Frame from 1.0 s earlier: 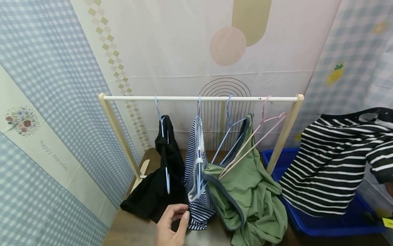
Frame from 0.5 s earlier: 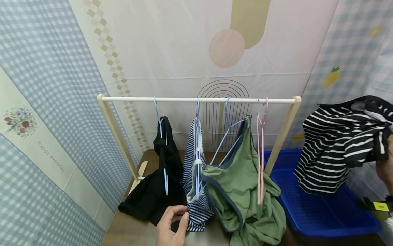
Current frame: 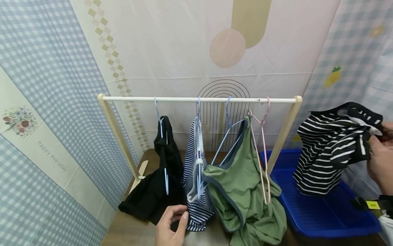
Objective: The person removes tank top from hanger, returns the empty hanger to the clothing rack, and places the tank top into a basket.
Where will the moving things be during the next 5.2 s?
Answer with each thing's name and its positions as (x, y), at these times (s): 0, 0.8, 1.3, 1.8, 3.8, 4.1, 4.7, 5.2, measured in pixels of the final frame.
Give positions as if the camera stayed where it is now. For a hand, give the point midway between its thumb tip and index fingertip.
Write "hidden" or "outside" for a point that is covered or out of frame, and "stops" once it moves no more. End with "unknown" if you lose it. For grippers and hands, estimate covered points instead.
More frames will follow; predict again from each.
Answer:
black and white striped top: hidden (311, 164) (294, 172) (289, 176) (289, 182) (289, 182) (289, 183) (296, 183)

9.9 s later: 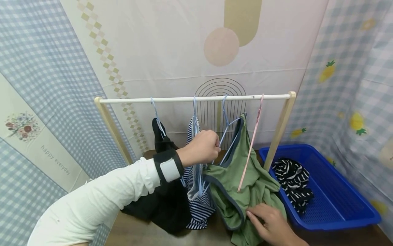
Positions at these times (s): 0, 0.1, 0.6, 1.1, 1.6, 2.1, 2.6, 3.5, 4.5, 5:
green tank top: (243, 190) (243, 190) (243, 190) (245, 189) (247, 187) (247, 188) (245, 190) (244, 191) (243, 183) (245, 178)
light blue hanger: (223, 135) (223, 135) (224, 135) (223, 134) (227, 133) (224, 143) (217, 155) stops
left hand: (217, 150) (217, 151) (219, 151) (219, 148) (223, 148) (223, 158) (219, 166) stops
right hand: (248, 213) (248, 214) (249, 214) (248, 214) (248, 213) (250, 212) (251, 213) (248, 213) (234, 204) (217, 190)

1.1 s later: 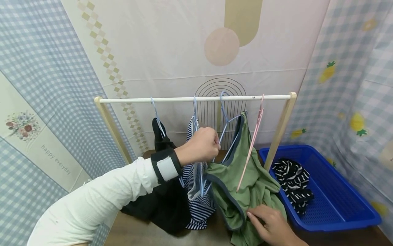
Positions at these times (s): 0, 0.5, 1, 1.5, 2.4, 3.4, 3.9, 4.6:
green tank top: (244, 189) (247, 187) (247, 188) (244, 190) (243, 191) (243, 183) (245, 178) (246, 179)
light blue hanger: (223, 134) (227, 134) (224, 143) (217, 156) stops
left hand: (219, 149) (223, 148) (223, 159) (219, 166) stops
right hand: (248, 214) (248, 213) (249, 213) (251, 214) (247, 214) (233, 205) (217, 190) (220, 195)

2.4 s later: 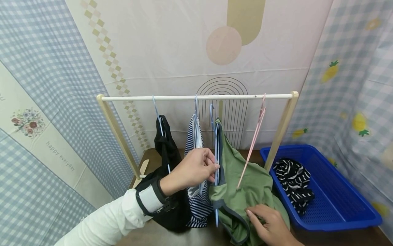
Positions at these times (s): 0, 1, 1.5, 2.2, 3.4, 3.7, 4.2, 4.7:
green tank top: (244, 190) (244, 182) (246, 177) (247, 178) (248, 185) (248, 189) stops
right hand: (247, 212) (233, 203) (217, 188) (220, 194) (219, 212) (223, 223) (226, 230) (233, 214)

